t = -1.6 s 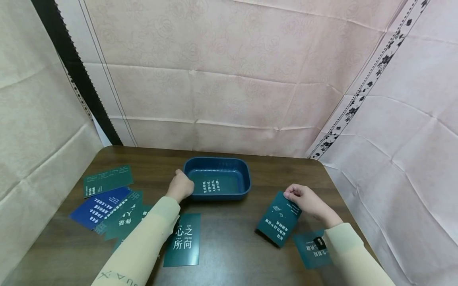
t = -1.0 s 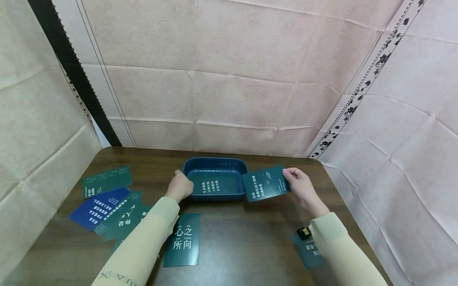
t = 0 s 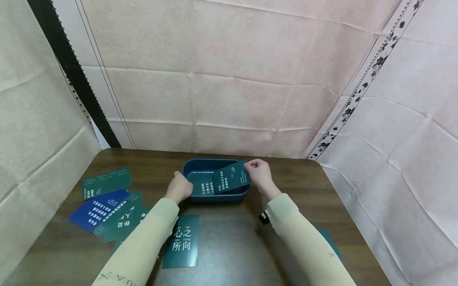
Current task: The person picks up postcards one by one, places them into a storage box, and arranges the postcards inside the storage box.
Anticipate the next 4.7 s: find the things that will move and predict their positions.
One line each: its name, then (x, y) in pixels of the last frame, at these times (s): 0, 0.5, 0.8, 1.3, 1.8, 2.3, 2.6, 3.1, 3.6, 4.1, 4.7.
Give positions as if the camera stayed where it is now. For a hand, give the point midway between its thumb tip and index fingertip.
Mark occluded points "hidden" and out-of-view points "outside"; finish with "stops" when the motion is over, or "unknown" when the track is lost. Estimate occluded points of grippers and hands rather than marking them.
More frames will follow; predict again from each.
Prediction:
green postcard with small text and doodle: (231, 177) (219, 178) (216, 180) (215, 185) stops
right hand: (244, 165) (230, 163) (228, 166) (225, 178) (224, 183) (226, 181) (227, 181) (228, 179) (228, 173) (250, 181) (286, 223)

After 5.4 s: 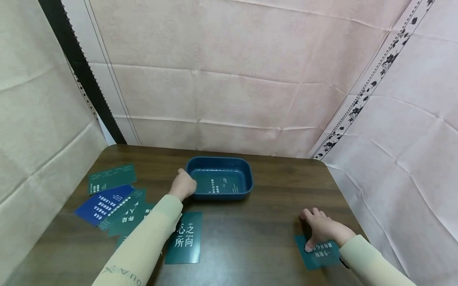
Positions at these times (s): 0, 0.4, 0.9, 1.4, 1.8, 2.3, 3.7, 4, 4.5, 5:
green postcard with two lines of text: (319, 251) (318, 250) (317, 244) (318, 244) (318, 245) (319, 245) (289, 193) (274, 164) (248, 146) (227, 169)
right hand: (301, 233) (303, 235) (301, 235) (302, 234) (303, 235) (306, 232) (286, 178) (276, 152) (255, 138) (225, 158)

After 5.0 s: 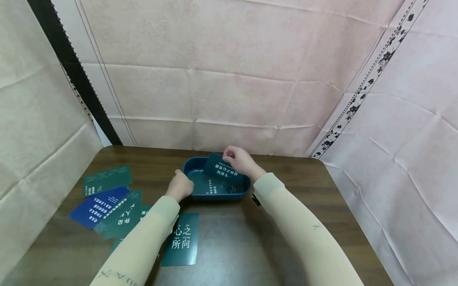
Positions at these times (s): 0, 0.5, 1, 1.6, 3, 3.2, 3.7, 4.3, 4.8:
green postcard with two lines of text: (224, 169) (222, 179) (220, 182) (214, 184) stops
left hand: (181, 176) (181, 177) (181, 177) (181, 177) (180, 176) (180, 176) (180, 176) (181, 181) (183, 219)
right hand: (222, 158) (216, 169) (215, 174) (218, 179) (245, 171) stops

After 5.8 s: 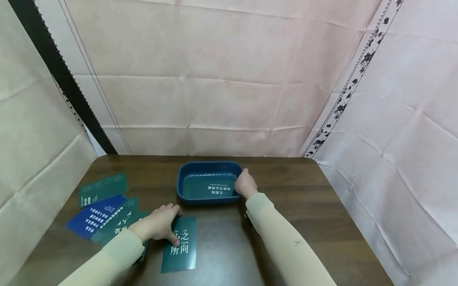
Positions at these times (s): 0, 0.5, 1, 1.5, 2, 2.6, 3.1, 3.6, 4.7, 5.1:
green postcard with large 心之所向 characters: (180, 244) (179, 244) (179, 244) (179, 244) (180, 244) (178, 243) (174, 244) (167, 223) (190, 178) (200, 177)
left hand: (180, 229) (181, 230) (180, 230) (180, 230) (181, 230) (176, 225) (167, 220) (155, 202) (171, 179) (184, 177)

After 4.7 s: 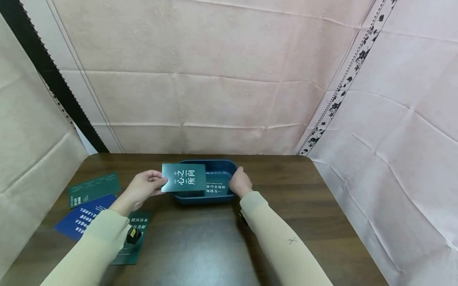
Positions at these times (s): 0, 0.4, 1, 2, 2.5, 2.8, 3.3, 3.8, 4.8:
green postcard with large 心之所向 characters: (184, 177) (194, 176) (202, 181) (204, 188) stops
left hand: (164, 178) (177, 176) (186, 181) (195, 191) (195, 188) (193, 183) (169, 193) (153, 216) (142, 221)

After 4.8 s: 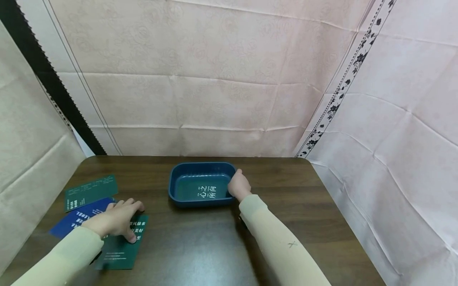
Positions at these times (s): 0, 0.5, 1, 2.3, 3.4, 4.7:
green postcard with three lines of text: (124, 244) (127, 242) (128, 243) (135, 244) (150, 223) (163, 197)
left hand: (140, 224) (139, 225) (139, 227) (147, 226) (145, 197) (144, 183)

